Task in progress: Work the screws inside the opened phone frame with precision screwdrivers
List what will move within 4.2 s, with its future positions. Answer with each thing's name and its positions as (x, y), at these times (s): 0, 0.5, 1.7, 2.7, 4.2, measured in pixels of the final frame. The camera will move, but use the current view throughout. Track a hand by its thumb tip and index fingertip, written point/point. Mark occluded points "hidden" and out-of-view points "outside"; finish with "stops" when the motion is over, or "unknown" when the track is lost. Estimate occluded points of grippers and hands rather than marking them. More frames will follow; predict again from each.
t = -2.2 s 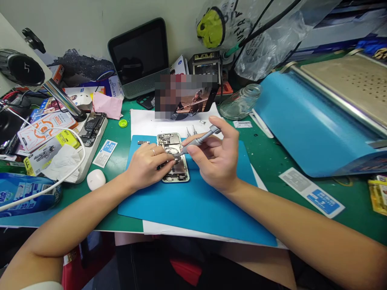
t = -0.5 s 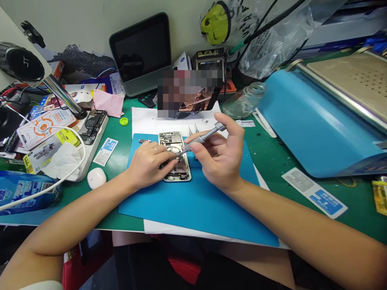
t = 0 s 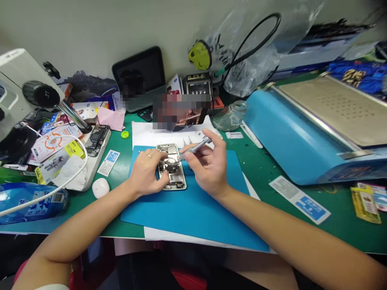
silver precision screwdriver: (196, 147) (186, 149) (178, 163) (180, 174) (171, 182)
left hand: (166, 171)/(168, 161) (157, 160)/(159, 151) (160, 160)/(156, 150) (157, 213)/(166, 191) (158, 213)/(169, 193)
right hand: (186, 156)/(200, 133) (177, 158)/(189, 134) (174, 169)/(183, 152) (175, 183)/(182, 171) (168, 190)/(168, 172)

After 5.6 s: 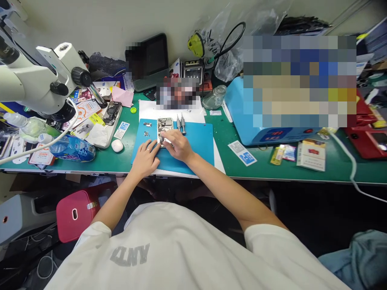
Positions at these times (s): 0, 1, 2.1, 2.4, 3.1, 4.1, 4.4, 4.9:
silver precision screwdriver: (165, 137) (164, 139) (166, 136) (164, 139) (164, 138) (205, 119) (202, 116) (190, 124)
right hand: (164, 143)/(160, 134) (169, 145)/(161, 134) (169, 139)/(160, 131) (165, 143)/(159, 133) (164, 143)/(161, 133) (201, 119)/(215, 106) (197, 122)/(208, 107) (194, 129)/(187, 124)

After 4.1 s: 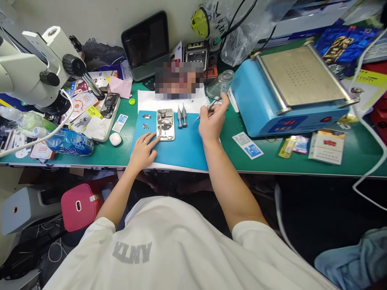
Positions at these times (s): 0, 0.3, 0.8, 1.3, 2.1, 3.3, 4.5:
silver precision screwdriver: (207, 109) (204, 106) (191, 115) (187, 116) (182, 111) stops
left hand: (153, 150)/(161, 138) (153, 149)/(161, 139) (153, 149)/(160, 138) (153, 149)/(161, 138) (153, 150)/(161, 138) (172, 168)/(179, 151) (168, 169)/(175, 148)
right hand: (202, 109)/(219, 94) (199, 112)/(211, 96) (195, 120)/(187, 115) (189, 123)/(184, 118) (182, 120)/(181, 120) (193, 112)/(187, 108) (180, 120)/(178, 117)

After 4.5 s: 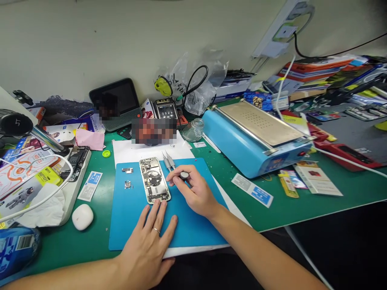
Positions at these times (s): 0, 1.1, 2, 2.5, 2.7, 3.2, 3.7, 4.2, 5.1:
dark gray precision screwdriver: (181, 176) (184, 172) (169, 182) (168, 181) (169, 180) (173, 176) (180, 176) (176, 180) (174, 181)
left hand: (177, 259)/(178, 217) (177, 262)/(177, 218) (177, 262)/(177, 218) (177, 262)/(178, 218) (178, 262)/(177, 218) (186, 266)/(179, 218) (161, 200)/(156, 190) (162, 201)/(160, 196) (161, 199)/(159, 200)
right hand: (175, 178)/(173, 175) (178, 175)/(180, 159) (164, 186)/(168, 174) (164, 184)/(169, 172) (164, 184)/(169, 171) (167, 178)/(173, 166) (174, 179)/(183, 160) (170, 184)/(177, 167) (170, 186)/(177, 168)

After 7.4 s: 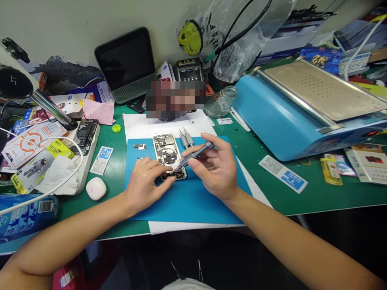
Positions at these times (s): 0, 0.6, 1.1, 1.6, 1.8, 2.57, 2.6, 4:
dark gray precision screwdriver: (195, 155) (197, 153) (185, 161) (182, 161) (181, 162) (182, 163) (182, 163) (190, 163)
left hand: (174, 176)/(172, 171) (180, 193)/(175, 188) (189, 234)/(186, 195) (187, 233)/(186, 195) (187, 232)/(187, 195) (188, 232)/(187, 195) (187, 232)/(187, 195) (174, 179)/(171, 182)
right hand: (188, 161)/(199, 137) (190, 158)/(207, 136) (180, 167)/(187, 151) (178, 167)/(183, 150) (177, 167)/(182, 150) (180, 170)/(182, 155) (181, 169)/(183, 153) (185, 172)/(200, 149)

